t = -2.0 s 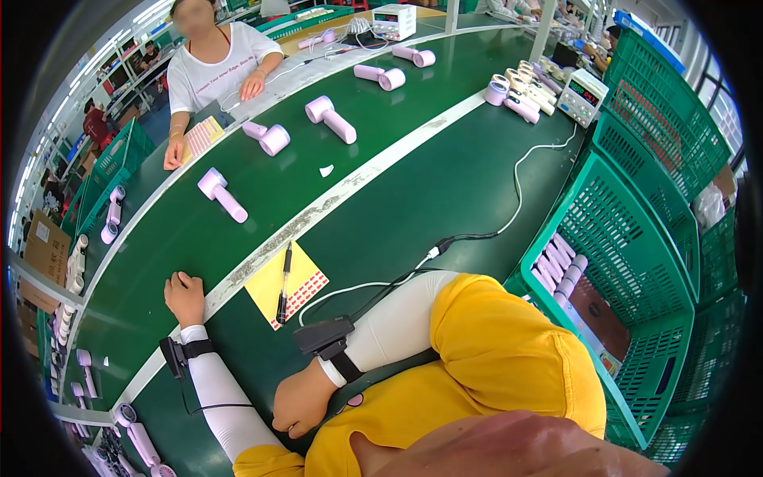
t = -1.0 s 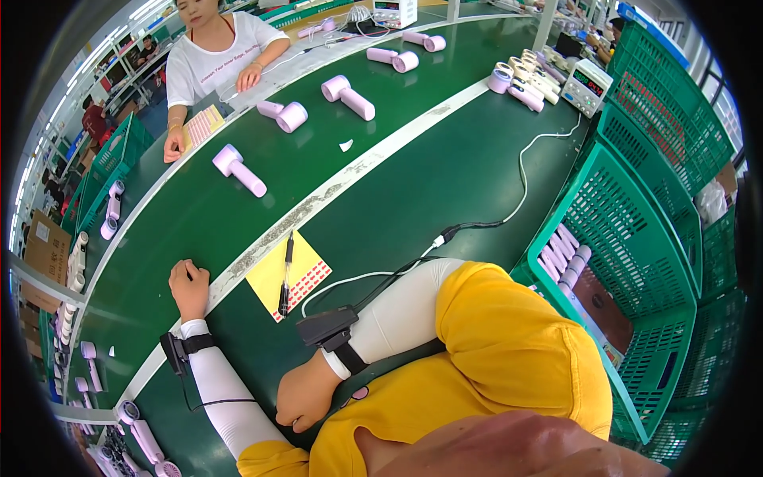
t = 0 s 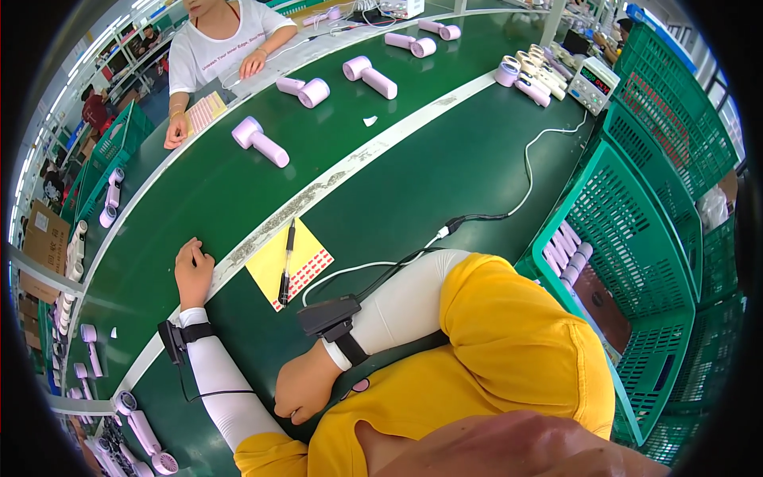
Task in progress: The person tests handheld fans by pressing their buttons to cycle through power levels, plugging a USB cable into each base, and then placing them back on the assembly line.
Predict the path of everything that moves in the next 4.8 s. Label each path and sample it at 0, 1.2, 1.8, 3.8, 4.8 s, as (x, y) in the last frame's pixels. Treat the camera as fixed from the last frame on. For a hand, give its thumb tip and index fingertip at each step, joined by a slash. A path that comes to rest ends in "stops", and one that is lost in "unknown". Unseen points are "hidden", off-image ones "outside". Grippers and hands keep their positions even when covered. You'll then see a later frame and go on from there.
white USB cable: (364, 266) (312, 290) (305, 299) hidden (323, 285)

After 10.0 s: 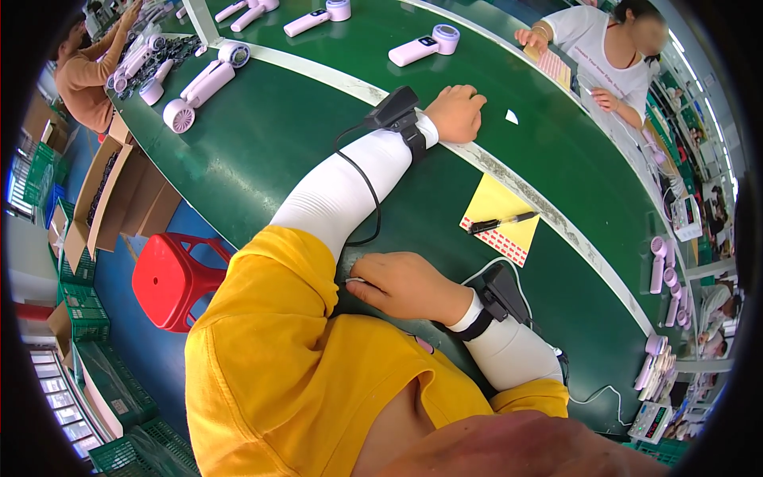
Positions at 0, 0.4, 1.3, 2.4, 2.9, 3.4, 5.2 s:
lilac handheld fan: (424, 47) (424, 47) (460, 57) (399, 49) (497, 210) (502, 248) (487, 250)
lilac handheld fan: (317, 18) (317, 18) (317, 18) (369, 21) (512, 194) (513, 224) (459, 227)
white USB cable: hidden (510, 263) (511, 269) (511, 267) (540, 289) (542, 287) (535, 274)

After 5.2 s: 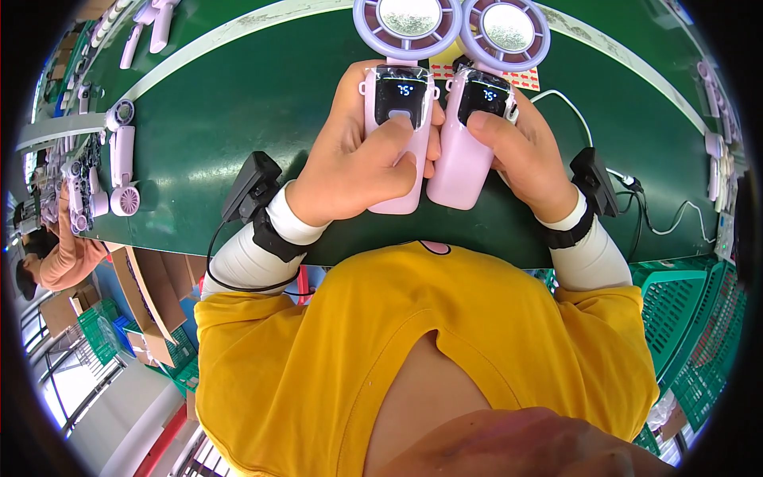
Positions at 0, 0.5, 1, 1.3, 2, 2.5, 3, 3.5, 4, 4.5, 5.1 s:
lilac handheld fan: (482, 105) (449, 108) (447, 116) (440, 120) stops
lilac handheld fan: (401, 101) (388, 102) (392, 96) (383, 107) stops
lilac handheld fan: (163, 21) (163, 21) (163, 21) (163, 21) outside outside outside outside outside (452, 157) (523, 181)
lilac handheld fan: (135, 36) (135, 36) (135, 36) (135, 36) (135, 36) (135, 36) (135, 36) (148, 6) outside (347, 37) (200, 152)
white USB cable: (572, 107) (570, 102) (572, 107) (582, 103) (576, 90) (578, 96) (578, 99) (575, 91) (584, 100) (607, 135) (595, 143)
left hand: (411, 139)/(406, 73) (410, 117)/(390, 91) (409, 106)/(383, 91) (237, 8)/(217, 11) outside/(186, 10) (197, 1)/(183, 4) outside/(203, 1) outside/(199, 3) outside (414, 141)/(391, 102) (241, 151)/(217, 129)
right hand: (475, 118)/(452, 92) (446, 125)/(442, 94) (447, 122)/(470, 113) (478, 98)/(494, 105) (490, 99)/(503, 116) (504, 94)/(509, 113) (513, 96)/(517, 113) (533, 84)/(530, 108) (522, 98)/(528, 119) (431, 143)/(428, 103) (501, 112)/(466, 83)

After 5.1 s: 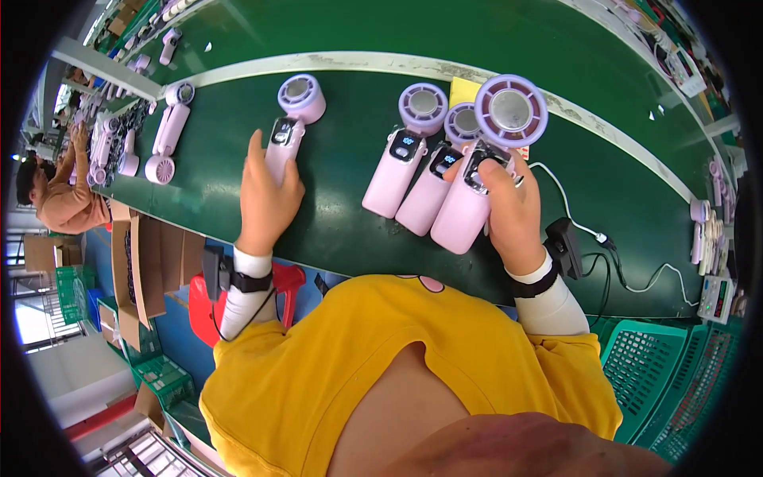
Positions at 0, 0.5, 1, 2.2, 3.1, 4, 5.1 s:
lilac handheld fan: (485, 171) (480, 166) (508, 153) (485, 168) (480, 158) (482, 162) (455, 233)
lilac handheld fan: (288, 129) (321, 121) (438, 152) (429, 168) (429, 163) (409, 149) (545, 117)
white USB cable: (560, 188) (558, 187) (561, 195) (545, 176) (541, 172) (544, 173) (577, 180)
left hand: (285, 158)/(272, 133) (302, 138)/(310, 137) (441, 183)/(454, 134) (433, 202)/(441, 141) (431, 202)/(437, 141) (422, 169)/(424, 136) (516, 176)/(508, 142)
right hand: (490, 161)/(470, 141) (483, 160)/(467, 143) (511, 164)/(488, 134) (486, 186)/(473, 146) (482, 173)/(468, 147) (486, 180)/(469, 147) (649, 66)/(596, 27)

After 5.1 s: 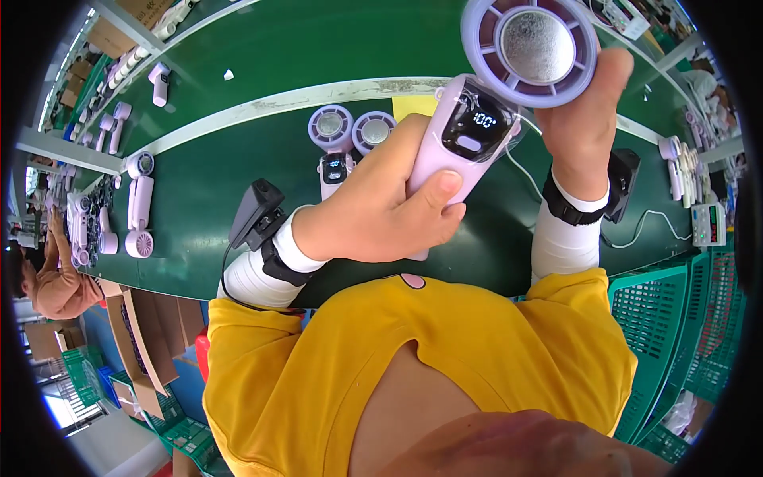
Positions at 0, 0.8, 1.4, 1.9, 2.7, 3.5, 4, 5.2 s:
lilac handheld fan: (479, 119) (484, 145) (233, 476) (254, 476) (392, 131) (401, 98) (303, 80) (302, 29)
white USB cable: (525, 173) (510, 228) (512, 197) (513, 208) (509, 230) (485, 210) (509, 209) (515, 149)
left hand: (463, 185)/(451, 152) (461, 208)/(472, 143) outside/(160, 447) outside/(165, 451) (378, 186)/(427, 137) (399, 171)/(391, 57) (297, 152)/(311, 49) (270, 62)/(258, 67)
right hand: (575, 37)/(513, 9) (640, 123)/(550, 44) (547, 74)/(470, 61) (525, 91)/(478, 79) (479, 174)/(477, 184) (452, 135)/(457, 149) (487, 128)/(479, 125) (641, 152)/(610, 131)

